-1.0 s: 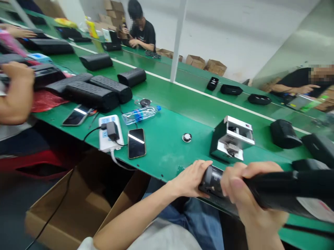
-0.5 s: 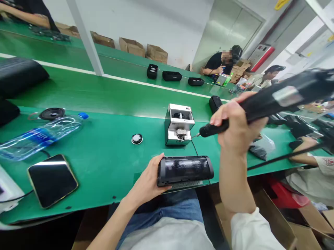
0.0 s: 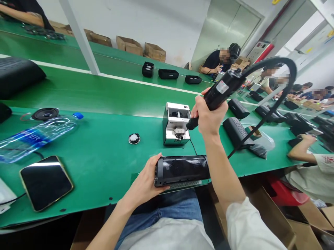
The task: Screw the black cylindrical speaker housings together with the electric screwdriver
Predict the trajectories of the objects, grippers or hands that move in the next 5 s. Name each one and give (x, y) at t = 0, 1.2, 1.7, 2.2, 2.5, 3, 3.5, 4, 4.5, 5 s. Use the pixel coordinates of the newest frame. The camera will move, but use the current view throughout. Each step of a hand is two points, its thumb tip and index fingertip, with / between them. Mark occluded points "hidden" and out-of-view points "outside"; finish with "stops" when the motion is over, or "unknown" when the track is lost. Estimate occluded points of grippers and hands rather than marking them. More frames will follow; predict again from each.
black electric screwdriver: (217, 96) (254, 194) (257, 164) (259, 142) (260, 131) (223, 93) (275, 122) (303, 181) (266, 172) (244, 167)
black cylindrical speaker housing: (183, 170) (183, 170) (189, 173) (185, 171) (184, 169) (183, 170) (183, 169) (182, 169) (189, 169) (183, 169)
left hand: (164, 184)/(162, 154) (167, 185)/(163, 153) (172, 191)/(165, 155) (171, 190)/(165, 155) (165, 186)/(162, 154) (165, 184)/(162, 154) (165, 183)/(161, 153) (166, 182)/(161, 152) (170, 191)/(163, 155) (167, 188)/(161, 155)
right hand: (199, 97)/(204, 96) (253, 194)/(273, 176) unknown

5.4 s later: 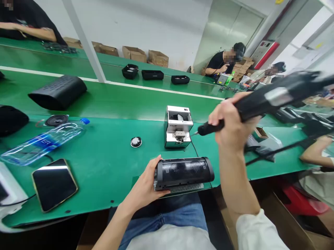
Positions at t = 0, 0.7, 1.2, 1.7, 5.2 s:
black electric screwdriver: (256, 104) (215, 94) (211, 91) (238, 99) hidden
black cylindrical speaker housing: (184, 174) (183, 173) (183, 174) (183, 172) (168, 104)
left hand: (165, 188)/(161, 156) (164, 187)/(160, 156) (163, 187)/(160, 156) (164, 185)/(160, 155) (86, 74)/(70, 74)
right hand: (226, 101)/(236, 103) (197, 94)/(201, 96) (194, 91)/(198, 95) (213, 99)/(217, 100) unknown

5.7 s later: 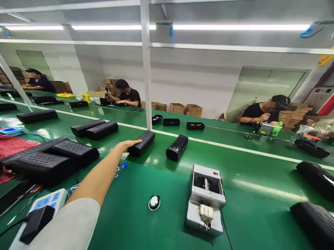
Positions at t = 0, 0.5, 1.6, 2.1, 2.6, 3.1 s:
black cylindrical speaker housing: (141, 143) hidden outside outside outside outside

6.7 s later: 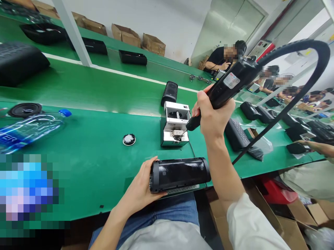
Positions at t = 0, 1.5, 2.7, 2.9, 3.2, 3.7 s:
black electric screwdriver: (223, 92) (207, 102) (225, 89) (221, 91) (230, 99) (197, 105)
right hand: (199, 91)/(202, 97) (172, 108)/(180, 103) (200, 89)/(204, 93) (199, 92)/(202, 96) (205, 92)/(211, 95) (170, 105)/(179, 103)

